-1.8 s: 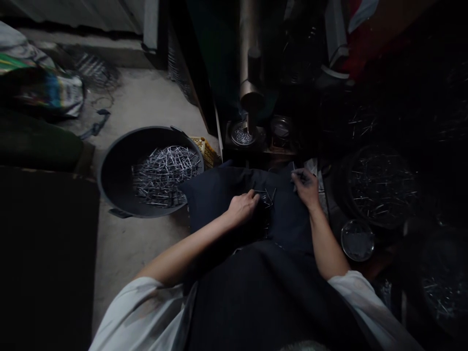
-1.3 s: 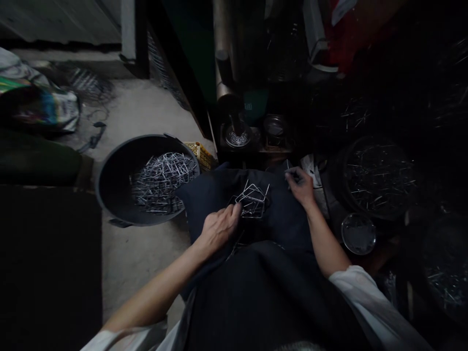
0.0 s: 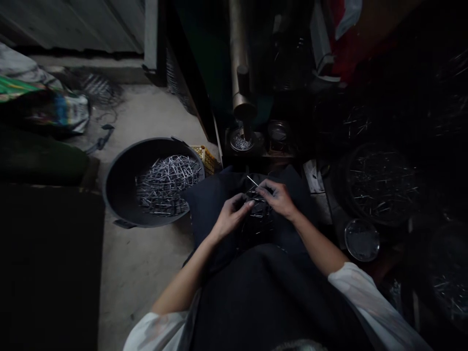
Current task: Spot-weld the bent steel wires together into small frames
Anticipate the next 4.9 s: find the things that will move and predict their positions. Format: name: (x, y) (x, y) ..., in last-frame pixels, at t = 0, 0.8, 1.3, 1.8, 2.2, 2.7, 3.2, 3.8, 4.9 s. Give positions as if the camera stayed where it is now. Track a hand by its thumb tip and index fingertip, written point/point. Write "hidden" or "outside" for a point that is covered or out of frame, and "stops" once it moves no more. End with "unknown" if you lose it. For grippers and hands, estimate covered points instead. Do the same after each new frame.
U-shaped steel wire: (250, 198) (244, 177) (244, 170) (242, 166) (241, 161) (238, 155) (239, 157) (233, 130) (178, 218)
short straight steel rod: (253, 181) (246, 192) (246, 185) (245, 181) (244, 175) (242, 170) (243, 170) (237, 145) hidden
left hand: (256, 203)/(252, 206) (246, 192)/(246, 181) (246, 184)/(247, 175) (245, 181)/(247, 173) (242, 175)/(243, 166) (241, 170)/(242, 161) (241, 163)/(242, 154) (236, 136)/(237, 127) (161, 195)/(167, 202)
right hand: (255, 190)/(256, 194) (255, 202)/(247, 193) (254, 193)/(248, 182) (253, 190)/(247, 180) (250, 185)/(245, 174) (249, 179)/(245, 170) (248, 171)/(248, 157) (252, 136)/(254, 143) (337, 219)/(339, 218)

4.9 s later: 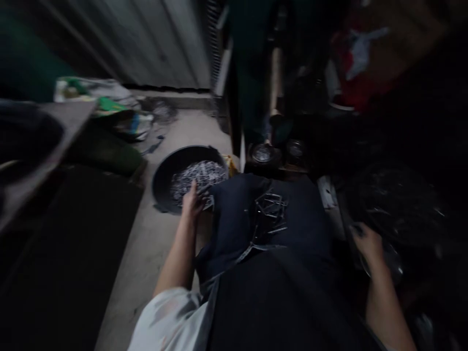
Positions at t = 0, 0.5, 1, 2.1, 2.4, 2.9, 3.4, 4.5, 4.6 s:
U-shaped steel wire: hidden hidden hidden (253, 201) (258, 208) (268, 182) (264, 170) (264, 160) (264, 159)
bunch of short straight steel rods: hidden hidden hidden hidden (339, 206) (302, 194) (283, 188) (282, 176) (282, 174)
left hand: (199, 178)/(200, 186) (241, 209)/(240, 201) (250, 212)/(247, 216) (254, 203)/(248, 202) (275, 221)/(266, 224) (271, 187)/(264, 186) (266, 177)/(260, 177) (264, 168)/(259, 168) (263, 167)/(259, 167)
right hand: (346, 225)/(349, 226) (377, 243)/(381, 243) (370, 259)/(374, 261) (369, 236)/(368, 237) (328, 206)/(328, 207) (288, 196)/(286, 186) (271, 190)/(268, 179) (270, 178)/(267, 168) (270, 177)/(267, 167)

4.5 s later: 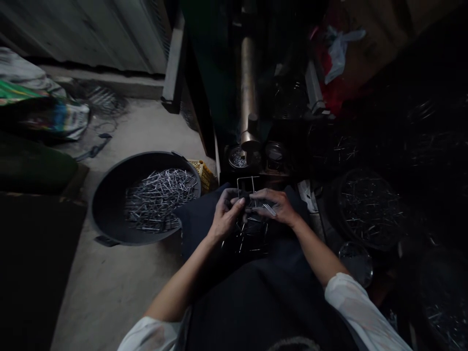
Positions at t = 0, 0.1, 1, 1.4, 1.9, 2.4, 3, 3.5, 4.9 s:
U-shaped steel wire: (246, 187) (245, 187) (241, 177) (241, 178) (236, 150) (195, 162) hidden hidden hidden
bunch of short straight steel rods: (268, 208) (269, 207) (265, 198) (266, 196) (267, 166) (285, 181) (286, 188) (269, 215) (272, 209)
U-shaped steel wire: hidden hidden hidden hidden hidden hidden (247, 215) (242, 193) (243, 186)
left hand: (246, 199)/(240, 195) (245, 199)/(240, 194) (240, 189)/(236, 185) (240, 183)/(236, 181) (238, 156)/(232, 155) (202, 162)/(197, 165) (233, 222)/(238, 221) (243, 201)/(237, 204) (245, 197)/(238, 200)
right hand: (254, 211)/(250, 198) (254, 211)/(250, 197) (251, 201)/(247, 189) (250, 195)/(250, 183) (255, 164)/(255, 167) (273, 185)/(274, 181) (278, 196)/(285, 193) (256, 215)/(252, 205) (253, 209)/(250, 199)

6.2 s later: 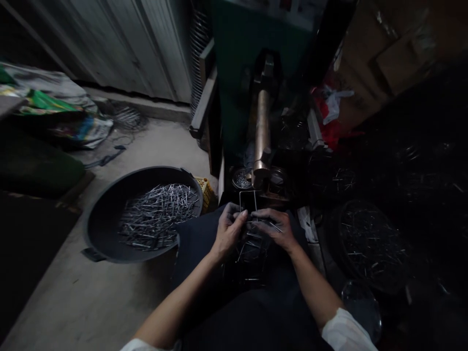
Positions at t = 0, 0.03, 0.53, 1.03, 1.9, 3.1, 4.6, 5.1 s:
bunch of short straight steel rods: (276, 226) (275, 225) (272, 222) (274, 198) (291, 217) (264, 241) (266, 219) (269, 206)
U-shaped steel wire: (248, 202) (248, 201) (247, 199) (248, 182) (181, 194) hidden hidden hidden
U-shaped steel wire: hidden hidden hidden hidden hidden (248, 216) (247, 199) (248, 193)
left hand: (248, 212)/(241, 216) (248, 211)/(242, 216) (247, 207)/(242, 211) (249, 184)/(242, 188) (181, 189)/(185, 198) (245, 229)/(243, 229) (244, 211)/(243, 212) (246, 200)/(243, 201)
right hand: (255, 225)/(253, 216) (255, 225)/(253, 216) (254, 221)/(253, 213) (258, 196)/(260, 197) (282, 222)/(283, 218) (251, 240)/(247, 227) (253, 222)/(250, 211) (255, 210)/(257, 198)

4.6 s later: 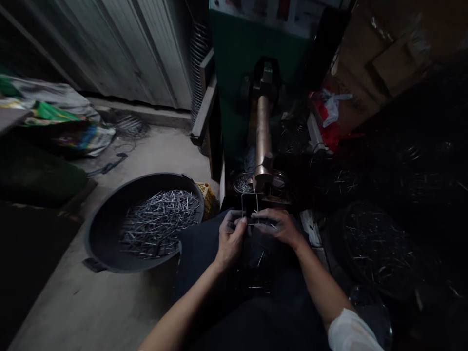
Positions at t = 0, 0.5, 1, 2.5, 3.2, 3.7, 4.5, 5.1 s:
bunch of short straight steel rods: (269, 225) (272, 212) (273, 196) (283, 223) hidden hidden hidden hidden
U-shaped steel wire: (249, 205) (250, 199) (247, 179) hidden hidden hidden hidden hidden
U-shaped steel wire: hidden hidden hidden hidden (255, 219) (251, 210) (249, 206) (250, 205)
left hand: (247, 218)/(245, 218) (248, 206)/(245, 207) (247, 187)/(243, 188) (230, 262)/(231, 267) (252, 225)/(249, 230) (248, 220)/(245, 224) (247, 216)/(243, 219) (247, 214)/(244, 217)
right hand: (256, 228)/(252, 217) (258, 216)/(259, 203) (263, 192)/(262, 194) (282, 228)/(286, 227) (257, 241)/(256, 221) (256, 235)/(254, 214) (255, 229)/(252, 210) (255, 228)/(253, 208)

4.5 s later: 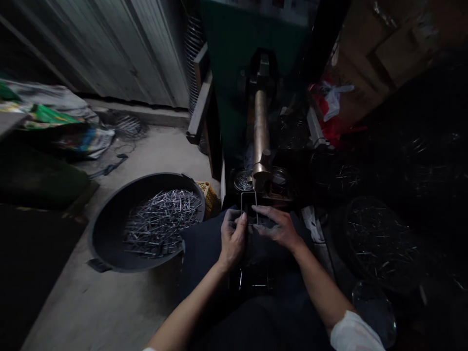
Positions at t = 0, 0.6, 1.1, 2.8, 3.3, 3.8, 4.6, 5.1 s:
U-shaped steel wire: (249, 204) (250, 203) (250, 189) hidden hidden hidden hidden hidden
U-shaped steel wire: hidden hidden hidden (244, 270) (227, 267) (237, 251) (254, 223) (253, 214)
bunch of short straight steel rods: hidden hidden hidden hidden hidden (349, 262) (277, 248) (276, 240)
left hand: (247, 214)/(244, 218) (247, 212)/(244, 216) (247, 192)/(244, 196) (234, 277)/(234, 275) (211, 288)/(216, 282) unknown
right hand: (255, 228)/(252, 208) (256, 226)/(253, 206) (262, 201)/(264, 202) (361, 301)/(365, 306) (375, 308)/(377, 308) (351, 256)/(348, 257) (265, 247)/(259, 233) (263, 239)/(258, 225)

